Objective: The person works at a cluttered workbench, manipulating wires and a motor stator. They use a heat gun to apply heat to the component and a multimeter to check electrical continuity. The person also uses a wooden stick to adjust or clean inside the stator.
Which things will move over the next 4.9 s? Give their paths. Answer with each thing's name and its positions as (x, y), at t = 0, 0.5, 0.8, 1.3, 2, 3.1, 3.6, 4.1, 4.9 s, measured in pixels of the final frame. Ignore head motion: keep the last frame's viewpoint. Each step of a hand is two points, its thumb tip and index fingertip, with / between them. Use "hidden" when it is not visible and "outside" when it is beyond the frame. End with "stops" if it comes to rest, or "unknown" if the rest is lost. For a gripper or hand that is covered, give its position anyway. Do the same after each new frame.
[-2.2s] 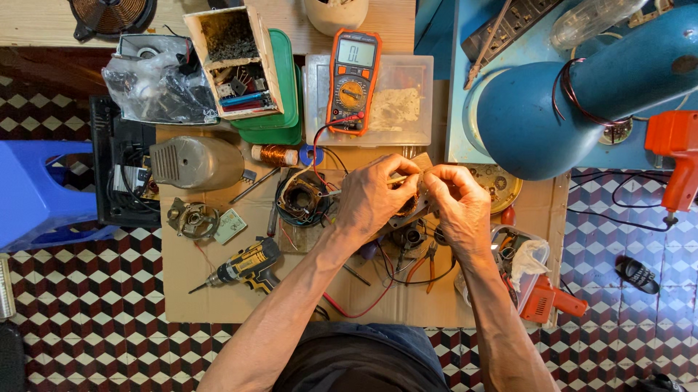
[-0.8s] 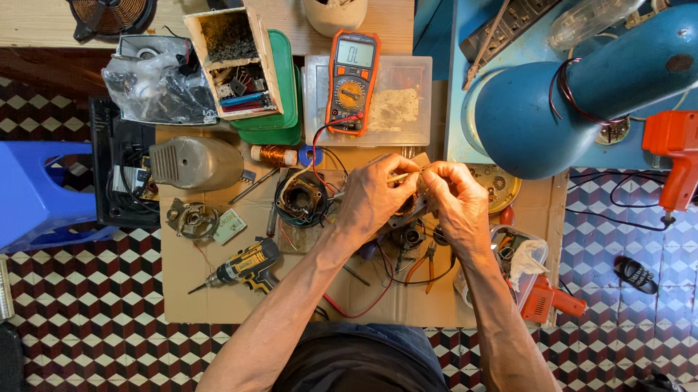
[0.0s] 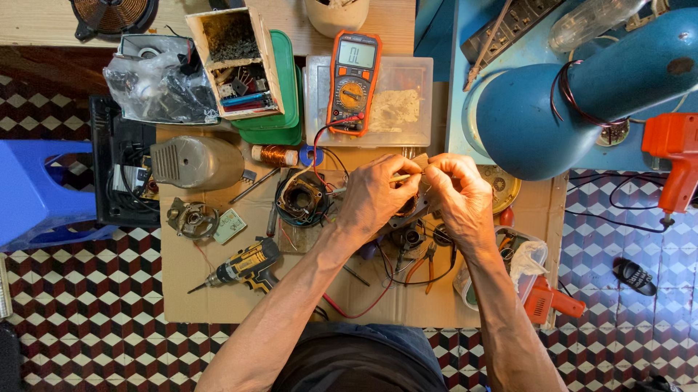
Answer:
right hand: (429, 171)/(428, 172) (434, 170)/(428, 172) (444, 172)/(433, 173) (439, 175)/(431, 175) (434, 172)/(428, 172) (426, 175)/(431, 171) (432, 172)/(424, 177) stops

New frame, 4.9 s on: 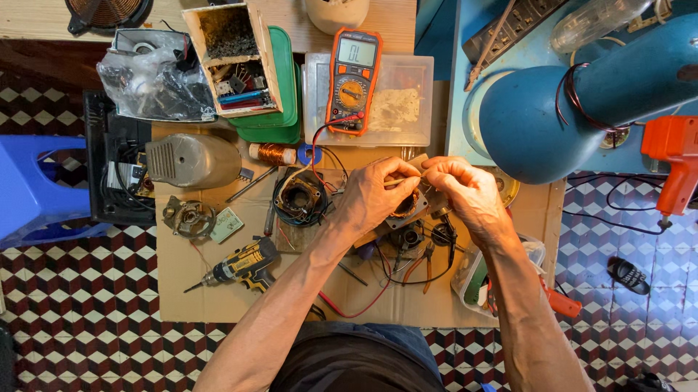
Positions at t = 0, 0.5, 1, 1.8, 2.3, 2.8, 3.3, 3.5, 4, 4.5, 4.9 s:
right hand: (434, 176)/(427, 173) (438, 171)/(426, 175) (428, 188)/(432, 172) (429, 187)/(430, 174) (427, 186)/(428, 174) (426, 186)/(427, 173) (427, 185)/(429, 177) (429, 180)/(427, 182) (425, 190)/(426, 178) (424, 190)/(427, 180) (424, 182)/(421, 190)

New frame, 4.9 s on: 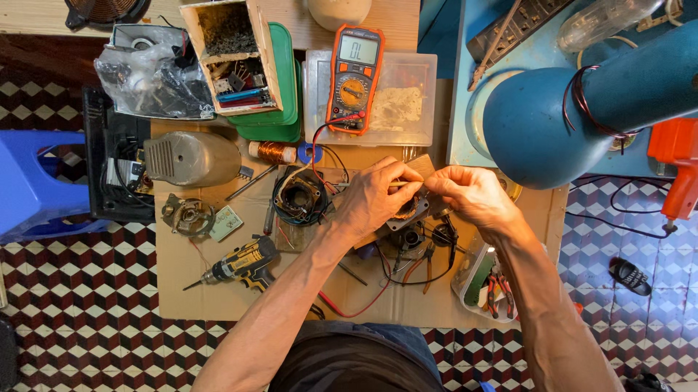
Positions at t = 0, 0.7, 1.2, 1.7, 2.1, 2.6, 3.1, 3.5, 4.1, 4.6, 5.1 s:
orange soldering gun: (676, 156) (676, 156) (676, 156) (676, 156) (676, 156) (676, 156) (676, 156) (676, 156) outside outside outside
thin wooden stick: (399, 184) (397, 184) (397, 184) (398, 183) (396, 181) (394, 182) (390, 179) (389, 175) (382, 181) (392, 187) (397, 187)
left hand: (419, 185)/(416, 179) (416, 185)/(413, 178) (415, 185)/(413, 179) (418, 185)/(416, 178) (415, 182)/(410, 173) (411, 183)/(408, 173) (406, 181)/(404, 173) (406, 176)/(404, 169) (403, 180)/(400, 172) (412, 185)/(408, 177) (417, 186)/(412, 177)
right hand: (430, 180)/(426, 188) (430, 188)/(431, 176) (429, 190)/(430, 179) (433, 183)/(428, 188) (437, 179)/(432, 182) (436, 175)/(433, 183) (435, 171)/(432, 180) (527, 265)/(511, 259) (683, 218)/outside (685, 179)/outside (647, 200)/(644, 209)

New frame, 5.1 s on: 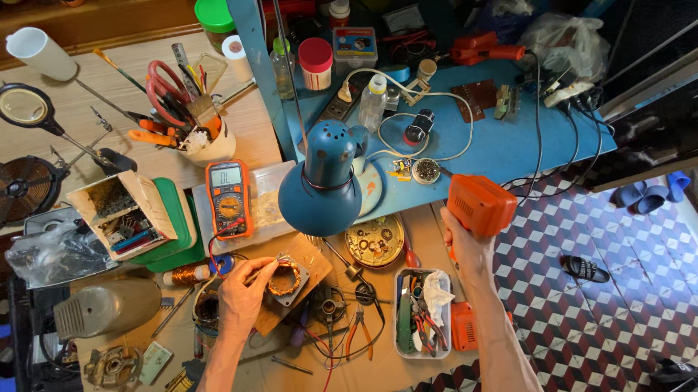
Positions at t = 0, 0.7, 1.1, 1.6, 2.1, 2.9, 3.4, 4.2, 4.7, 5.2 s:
orange soldering gun: (479, 206) (455, 203) (462, 204) (462, 209) (457, 208) (407, 255) (334, 274) (328, 273) (331, 273) (325, 273)
right hand: (443, 212)/(449, 219) (428, 207)/(433, 213) (429, 204)/(434, 206) (430, 212)/(436, 213) (427, 212)/(432, 214) (393, 262)/(401, 253) (324, 291)/(332, 287) (317, 291)/(327, 282) (322, 293)/(329, 294) (315, 290)/(322, 292)

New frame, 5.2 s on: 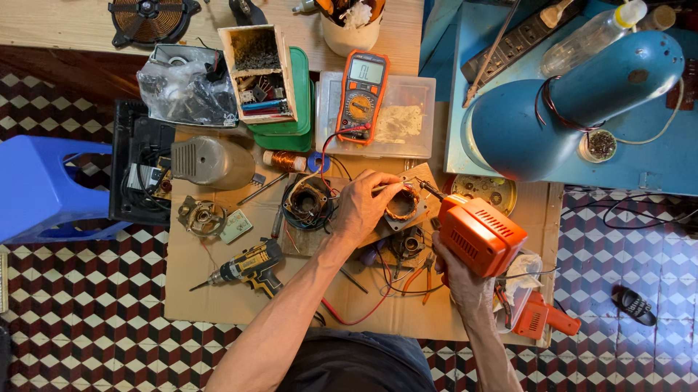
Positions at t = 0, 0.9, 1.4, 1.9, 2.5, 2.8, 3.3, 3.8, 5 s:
orange soldering gun: (479, 234) (476, 234) (479, 236) (482, 236) (477, 235) (477, 235) (480, 234) (479, 234) (507, 284)
right hand: (435, 239)/(436, 242) (435, 242)/(436, 248) (436, 243)/(437, 246) (439, 240)/(439, 239) (436, 241)/(437, 241) (436, 243)/(437, 245) (438, 240)/(439, 241) (437, 240)/(438, 239) (472, 283)/(474, 280)

